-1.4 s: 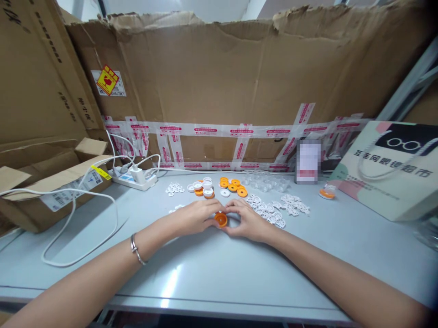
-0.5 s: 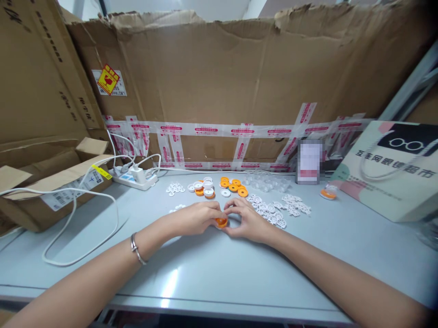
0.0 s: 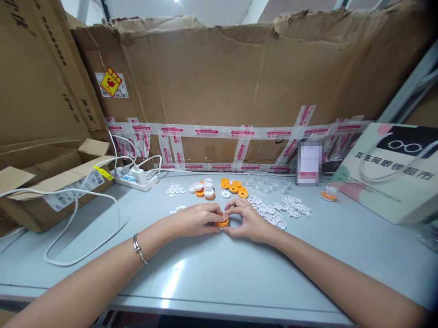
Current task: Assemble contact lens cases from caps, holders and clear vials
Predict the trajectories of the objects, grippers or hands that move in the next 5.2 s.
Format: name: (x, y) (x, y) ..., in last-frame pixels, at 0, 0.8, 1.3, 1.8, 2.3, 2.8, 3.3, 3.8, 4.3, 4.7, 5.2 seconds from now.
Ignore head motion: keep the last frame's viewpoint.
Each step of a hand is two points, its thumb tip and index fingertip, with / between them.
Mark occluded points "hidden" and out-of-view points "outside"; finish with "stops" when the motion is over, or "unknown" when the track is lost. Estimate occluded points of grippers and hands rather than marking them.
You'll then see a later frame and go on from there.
orange and white lens case cap: (222, 222) (223, 208) (226, 207) (223, 206) (221, 213) (223, 205) (222, 205) (222, 208) (214, 216) stops
left hand: (220, 231)/(226, 227) (222, 210)/(229, 203) (225, 214)/(229, 205) (223, 213)/(231, 199) (223, 223)/(229, 209) (222, 212)/(229, 200) (219, 212)/(229, 200) (221, 214)/(232, 204) (216, 223)/(222, 218) (211, 223)/(224, 210) (213, 224)/(225, 208)
right hand: (225, 230)/(222, 221) (224, 213)/(214, 204) (226, 210)/(221, 204) (224, 213)/(222, 201) (224, 218)/(221, 207) (230, 207)/(228, 204) (230, 206)/(225, 205) (228, 208)/(223, 209) (235, 205)/(234, 202) (296, 196)/(298, 197) (300, 197)/(297, 199)

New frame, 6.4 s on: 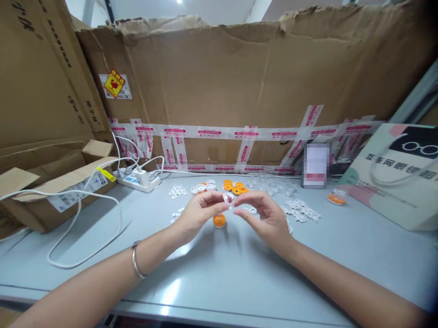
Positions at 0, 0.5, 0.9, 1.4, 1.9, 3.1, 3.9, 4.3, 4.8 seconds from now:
white lens holder stem: (229, 202) (224, 196) (236, 221) (232, 209) (231, 203) (231, 214) (225, 203) stops
white lens holder basket: hidden (245, 211) (240, 211) (236, 201) (233, 202) (232, 214) (224, 202) stops
white lens holder basket: hidden hidden hidden hidden hidden hidden (256, 201) (253, 188) (228, 196)
left hand: (229, 204)/(230, 201) (226, 202)/(227, 196) (236, 229)/(242, 219) (233, 216)/(238, 206) (232, 211)/(237, 201) (234, 226)/(239, 204) (228, 214)/(229, 195) (229, 213)/(229, 194) (228, 213)/(232, 194)
right hand: (240, 208)/(241, 203) (245, 211)/(246, 210) (239, 206)/(244, 208) (237, 204)/(234, 198) (233, 206)/(234, 199) (234, 209)/(230, 217) (257, 200)/(256, 202) (252, 187)/(258, 190) (232, 194)/(238, 197)

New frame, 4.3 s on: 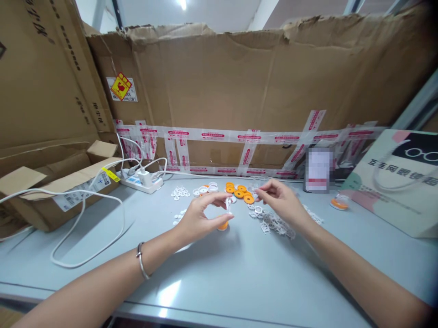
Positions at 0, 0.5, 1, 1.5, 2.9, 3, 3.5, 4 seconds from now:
white lens holder stem: (228, 205) (228, 206) (231, 210) (231, 205) (230, 209) (230, 209) (229, 208) (225, 217)
white lens holder basket: (227, 204) (227, 205) (229, 210) (229, 205) hidden hidden (229, 208) (225, 216)
white lens holder basket: (255, 191) (232, 199) (233, 209) (233, 204) (232, 208) (232, 208) (230, 209) (225, 218)
left hand: (232, 216)/(233, 197) (231, 216)/(236, 197) (233, 220)/(239, 200) (230, 215)/(235, 193) (228, 213)/(235, 205) (229, 213)/(235, 205) (226, 235)/(222, 216) (230, 232)/(221, 223)
right hand: (255, 190)/(261, 194) (236, 196)/(241, 200) (236, 200)/(240, 200) (237, 204)/(241, 200) (228, 208)/(235, 202) (228, 208)/(235, 201) (228, 211)/(226, 206) (226, 217)/(222, 214)

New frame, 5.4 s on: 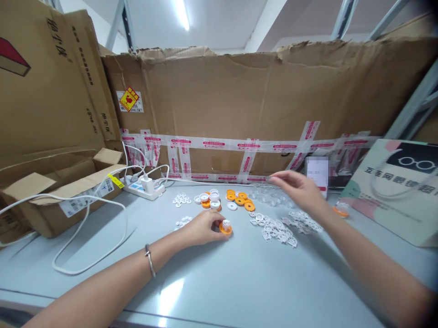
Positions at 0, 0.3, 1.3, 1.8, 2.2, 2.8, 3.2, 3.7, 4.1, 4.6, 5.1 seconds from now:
orange and white lens case cap: (226, 229) (226, 229) (230, 217) (230, 213) (231, 213) (233, 214) (230, 216) (236, 230) (232, 221) (234, 220) (231, 215)
white lens holder stem: (226, 223) (227, 223) (232, 210) (232, 206) (231, 205) (234, 208) (233, 210) (236, 218) (233, 214) (234, 208) (233, 204)
white lens holder basket: (226, 222) (227, 222) (232, 209) (232, 205) (231, 205) (234, 207) (233, 209) (236, 217) (233, 214) (234, 207) (233, 203)
white lens holder basket: (227, 224) (227, 224) (232, 211) (232, 207) (232, 206) (234, 208) (233, 210) (237, 218) (234, 214) (234, 208) (233, 204)
clear plastic vial: hidden hidden (234, 197) (238, 190) (232, 201) (235, 203) (234, 206) (236, 217) (235, 211) (234, 207) (233, 203)
left hand: (230, 238)/(225, 231) (230, 238)/(225, 231) (238, 225)/(238, 221) (237, 220)/(239, 218) (238, 222)/(240, 217) (238, 222)/(242, 218) (239, 222)/(240, 224) (233, 231)/(244, 235) (240, 226)/(243, 228) (236, 218)/(244, 218) (234, 216)/(242, 214)
right hand: (270, 185)/(268, 184) (289, 196)/(295, 196) (238, 191)/(234, 184) (241, 188)/(235, 180) (236, 200)/(229, 194) (239, 206)/(233, 199) (236, 210)/(233, 202) (244, 214)/(238, 210) (240, 215)/(238, 210) (242, 203)/(232, 198) (233, 232)/(228, 191)

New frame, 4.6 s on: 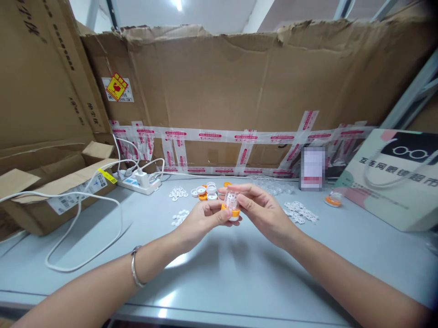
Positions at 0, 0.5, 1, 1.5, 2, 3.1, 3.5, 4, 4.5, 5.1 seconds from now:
orange and white lens case cap: (231, 213) (229, 209) (233, 219) (228, 212) (232, 229) (225, 207) (226, 208) (225, 209) (226, 208) (229, 214)
white lens holder stem: (231, 201) (230, 197) (236, 208) (232, 204) (235, 215) (224, 194) (225, 195) (224, 196) (223, 196) (226, 202)
white lens holder basket: (231, 200) (230, 196) (236, 207) (231, 203) (235, 214) (224, 194) (225, 195) (224, 195) (223, 195) (226, 201)
white lens holder basket: (232, 201) (231, 197) (236, 208) (233, 205) (236, 215) (225, 194) (226, 195) (224, 196) (224, 196) (227, 202)
clear plastic vial: (231, 200) (230, 196) (236, 207) (232, 202) (236, 214) (224, 194) (225, 195) (224, 196) (223, 196) (226, 201)
left hand: (233, 211)/(241, 211) (232, 209)/(239, 206) (236, 220)/(247, 220) (236, 215)/(237, 215) (234, 227)/(241, 235) (226, 204)/(235, 201) (228, 206)/(236, 204) (228, 206)/(234, 205) (226, 205)/(232, 206) (228, 210)/(238, 206)
right hand: (240, 196)/(229, 191) (231, 225)/(225, 184) (235, 221)/(231, 199) (236, 201)/(233, 197) (236, 213)/(234, 221) (231, 205)/(217, 205) (231, 206)/(219, 203) (233, 204)/(219, 203) (231, 208)/(220, 212) (233, 211)/(220, 215)

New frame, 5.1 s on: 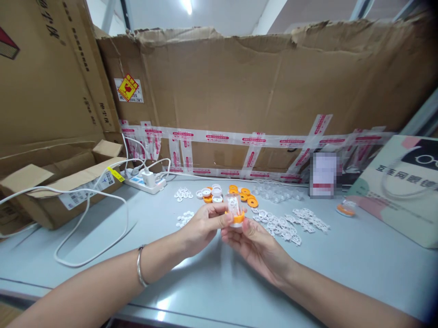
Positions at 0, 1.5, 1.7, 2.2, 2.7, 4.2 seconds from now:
left hand: (236, 215)/(246, 211) (242, 221)/(238, 220) (242, 222)/(238, 218) (241, 226)/(239, 218) (235, 223)/(236, 198) (177, 195)/(180, 195)
right hand: (242, 216)/(227, 220) (241, 221)/(224, 216) (241, 221)/(226, 214) (244, 214)/(227, 231) (238, 209)/(230, 212) unknown

